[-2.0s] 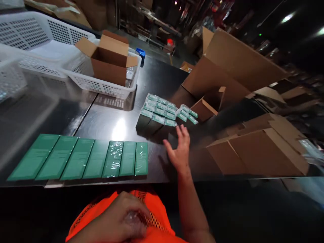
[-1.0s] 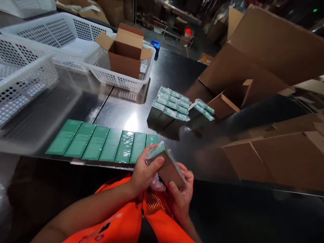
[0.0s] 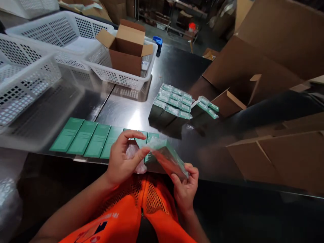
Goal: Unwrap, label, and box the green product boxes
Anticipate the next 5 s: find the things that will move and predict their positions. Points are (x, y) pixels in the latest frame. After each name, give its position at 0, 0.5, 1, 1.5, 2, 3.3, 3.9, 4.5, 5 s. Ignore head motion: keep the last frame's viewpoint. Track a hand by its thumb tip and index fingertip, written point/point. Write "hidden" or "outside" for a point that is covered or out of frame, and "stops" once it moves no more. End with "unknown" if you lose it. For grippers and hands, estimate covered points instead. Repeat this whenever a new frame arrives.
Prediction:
green product box: (168, 160) (165, 164) (163, 167) (160, 169) (165, 165) hidden (166, 155) (164, 149) (164, 150)
crumpled clear plastic wrap: (137, 159) (134, 171) (134, 163) (135, 183) (146, 184) (168, 196) (158, 208) (158, 204) (157, 200)
left hand: (147, 146)/(141, 140) (151, 159)/(159, 159) (151, 168)/(155, 150) (153, 164)/(155, 155) (165, 166)/(160, 155) (170, 220)/(153, 216) (166, 219)/(175, 220) unknown
right hand: (175, 173)/(184, 170) (173, 177)/(180, 170) (174, 182)/(178, 171) (167, 183)/(173, 174) (173, 181)/(179, 176) unknown

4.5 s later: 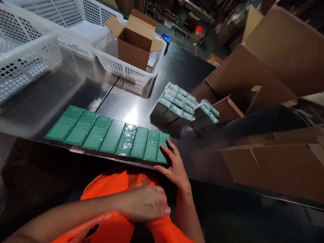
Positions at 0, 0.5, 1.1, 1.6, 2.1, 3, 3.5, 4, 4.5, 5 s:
green product box: (212, 118) (212, 122) (172, 167) (171, 161) (191, 173) (179, 150) (175, 148) (184, 149) stops
green product box: (202, 112) (202, 112) (202, 112) (202, 112) (202, 112) (202, 112) (202, 112) (202, 112) (205, 152) (179, 163)
crumpled clear plastic wrap: (155, 200) (155, 197) (160, 180) (160, 183) (163, 189) (166, 197) (160, 202) (157, 206) (158, 185) (163, 190)
right hand: (155, 166)/(162, 146) (207, 123)/(212, 120) (179, 183)/(183, 176) (174, 179)/(179, 174) (202, 166)/(190, 161) (179, 147)/(186, 137) (162, 164)/(169, 146) (204, 117)/(211, 106) (215, 161)/(223, 152) (167, 185)/(184, 174)

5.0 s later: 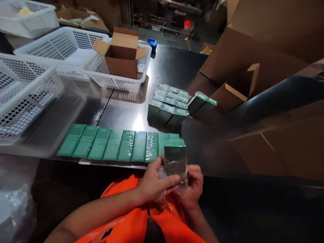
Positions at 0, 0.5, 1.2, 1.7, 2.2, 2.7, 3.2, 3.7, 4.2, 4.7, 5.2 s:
green product box: (176, 161) (203, 160) (185, 147) stops
green product box: (197, 102) (197, 102) (197, 102) (198, 105) (172, 161) (170, 164) (209, 148) (195, 148) stops
green product box: (208, 105) (208, 105) (208, 105) (208, 105) (208, 105) (208, 105) (208, 105) (208, 105) (208, 105) (223, 139) (206, 148)
crumpled clear plastic wrap: (162, 189) (177, 194) (167, 192) (157, 191) (166, 188) (175, 185) (181, 198) (165, 198) (164, 200) (160, 195) (160, 195)
left hand: (179, 175)/(172, 162) (179, 196)/(181, 178) (169, 203)/(175, 198) (175, 191)/(172, 201) unknown
right hand: (168, 184)/(184, 171) (212, 151)/(213, 147) (195, 130)/(200, 124) (203, 110)/(208, 99) (177, 185)/(188, 164) (185, 192)/(182, 162) (216, 138)/(214, 134) (194, 141)/(197, 135) (206, 105)/(213, 92) (234, 145)/(236, 145) (210, 154)/(212, 149)

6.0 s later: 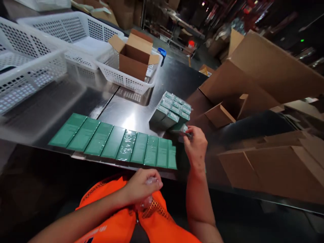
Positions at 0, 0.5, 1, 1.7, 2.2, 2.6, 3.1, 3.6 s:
green product box: (184, 130) (170, 164) (175, 156) (223, 154) (196, 129) (192, 132) (200, 134) (200, 134)
green product box: (170, 121) (170, 121) (170, 121) (170, 121) (170, 121) (170, 121) (169, 121) (160, 162)
crumpled clear plastic wrap: (149, 192) (156, 176) (169, 181) (163, 194) (149, 200) (140, 196) (147, 197) (152, 176)
left hand: (163, 183)/(158, 187) (168, 154)/(164, 145) (171, 177)/(171, 178) (162, 199)/(170, 191) (160, 196)/(145, 201) (144, 196)/(153, 188) (159, 189)/(161, 191) (161, 155)/(160, 152)
right hand: (185, 132)/(184, 128) (168, 192)/(182, 166) (185, 177)/(185, 171) (219, 156)/(230, 151) (193, 131)/(211, 121) (191, 135)/(196, 131) (169, 126)/(170, 122) (160, 190)/(169, 168)

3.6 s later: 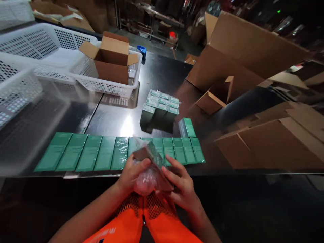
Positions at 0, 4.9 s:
green product box: (152, 165) (161, 164)
crumpled clear plastic wrap: (145, 182) (152, 178)
left hand: (151, 158)/(152, 154) (152, 162)/(155, 161)
right hand: (157, 193)/(161, 169) (172, 191)/(171, 160)

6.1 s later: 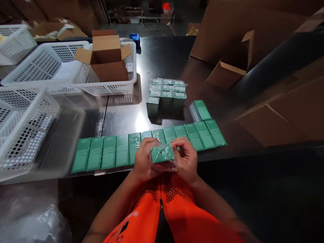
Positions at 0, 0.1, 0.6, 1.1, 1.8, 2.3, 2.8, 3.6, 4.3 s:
green product box: (163, 155) (161, 151) (162, 143) (153, 145) (156, 142) (138, 132) (89, 125) stops
green product box: (153, 106) (153, 106) (153, 106) (153, 106) (153, 106) (153, 106) (153, 106) (147, 121) (163, 158)
crumpled clear plastic wrap: hidden hidden hidden hidden hidden (133, 160) (94, 208) hidden hidden
right hand: (172, 144)/(169, 149) (170, 140)/(168, 144) (172, 137)/(169, 138) (162, 151)/(168, 137) (156, 157)/(163, 128) (135, 135)/(138, 110) (84, 122)/(87, 110) (150, 130)/(158, 113) (167, 172)/(166, 165)

